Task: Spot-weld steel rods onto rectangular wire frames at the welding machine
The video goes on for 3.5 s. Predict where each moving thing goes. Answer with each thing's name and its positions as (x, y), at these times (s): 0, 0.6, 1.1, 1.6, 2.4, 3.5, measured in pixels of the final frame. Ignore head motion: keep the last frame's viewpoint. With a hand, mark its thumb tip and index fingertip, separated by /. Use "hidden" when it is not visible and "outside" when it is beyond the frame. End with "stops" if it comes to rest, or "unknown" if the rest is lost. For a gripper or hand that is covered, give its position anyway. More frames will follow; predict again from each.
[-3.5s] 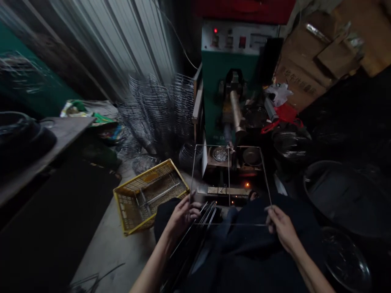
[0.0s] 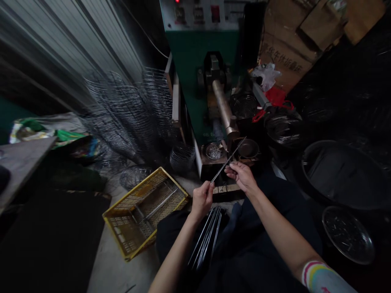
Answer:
rectangular wire frame: (227, 163) (228, 159) (226, 156) (225, 158) (220, 158) (224, 153)
left hand: (213, 185)/(213, 192) (213, 182)/(213, 191) (213, 180)/(213, 188) (213, 178)/(213, 186) (220, 173)/(220, 179) (217, 168)/(215, 177)
right hand: (229, 164)/(231, 165) (231, 160)/(231, 161) (230, 157)/(231, 158) (229, 155)/(230, 157) (233, 151)/(235, 155) (232, 150)/(235, 154)

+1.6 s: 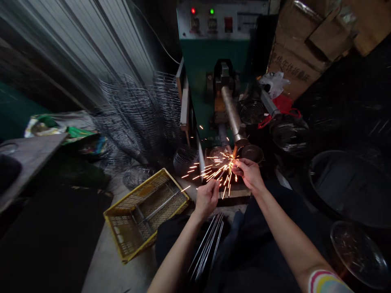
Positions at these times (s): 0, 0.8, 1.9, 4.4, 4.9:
rectangular wire frame: hidden hidden hidden (199, 210) (263, 185)
left hand: (218, 183)/(217, 191) (225, 178)/(225, 185) (223, 173)/(220, 182) (191, 222)/(190, 223) (234, 207)/(233, 194)
right hand: (236, 161)/(236, 162) (240, 157)/(241, 161) (239, 155)/(241, 160) (321, 192)/(331, 195) (325, 187)/(327, 188)

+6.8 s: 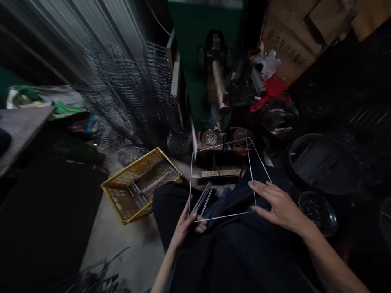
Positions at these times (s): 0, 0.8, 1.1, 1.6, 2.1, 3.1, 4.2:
rectangular wire frame: (229, 178) (227, 180) (229, 180) (225, 176) (226, 173) (231, 173) (229, 150)
thin steel rod: (251, 173) (234, 176) (235, 176) (248, 169) (227, 172) (229, 170) (229, 152)
left hand: (198, 212)/(190, 198) (194, 212)/(186, 197) (197, 210)/(189, 195) (196, 206)/(187, 193) (191, 213)/(181, 196) (194, 211)/(185, 193) (202, 189)/(190, 172)
right hand: (256, 207)/(248, 185) (242, 210)/(234, 190) (239, 209)/(231, 191) (242, 196)/(240, 178) (237, 217)/(228, 192) (239, 216)/(230, 193) (235, 188)/(230, 170)

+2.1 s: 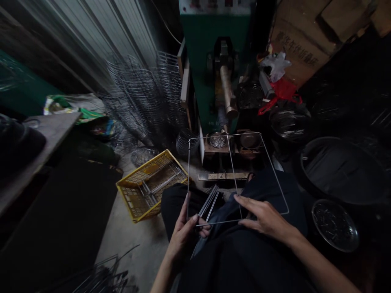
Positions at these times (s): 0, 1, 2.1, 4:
rectangular wire frame: (233, 177) (238, 177) (236, 153) (218, 117)
thin steel rod: (234, 175) (236, 173) (236, 155) (217, 116)
left hand: (198, 215)/(188, 198) (201, 213)/(192, 195) (208, 191)/(197, 175) (197, 142)/(188, 134)
right hand: (244, 222)/(235, 196) (247, 221)/(237, 197) (242, 192)/(237, 174) (253, 122)/(252, 123)

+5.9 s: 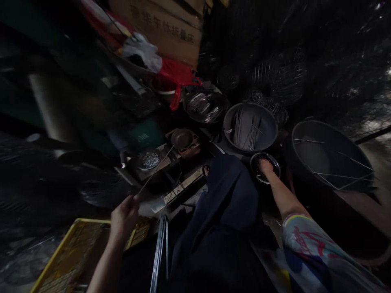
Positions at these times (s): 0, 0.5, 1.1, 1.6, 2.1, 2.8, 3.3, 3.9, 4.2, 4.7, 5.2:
rectangular wire frame: hidden (153, 184) (155, 183) (147, 181) (126, 184) (118, 177) (112, 175) (109, 179) (109, 180) (111, 174) (114, 170)
short metal pin: hidden hidden hidden (167, 175) (129, 183) (121, 180) (115, 176) (113, 176) (112, 177) (113, 173) (117, 170)
right hand: (258, 166)/(259, 163) (266, 164)/(265, 163) (267, 166)/(266, 167) (168, 178)/(175, 177) (126, 186)/(136, 186) (118, 182)/(130, 181) (113, 180)/(127, 179) (112, 179)/(126, 178) (111, 179)/(126, 177) (113, 179)/(124, 178) (113, 171)/(128, 172)

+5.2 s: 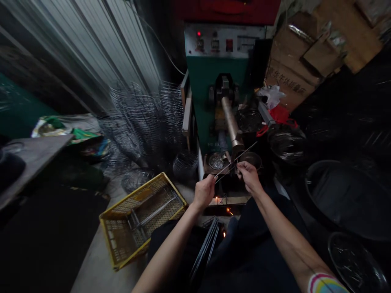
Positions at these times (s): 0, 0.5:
right hand: (237, 163)/(238, 168) (237, 179)/(239, 183)

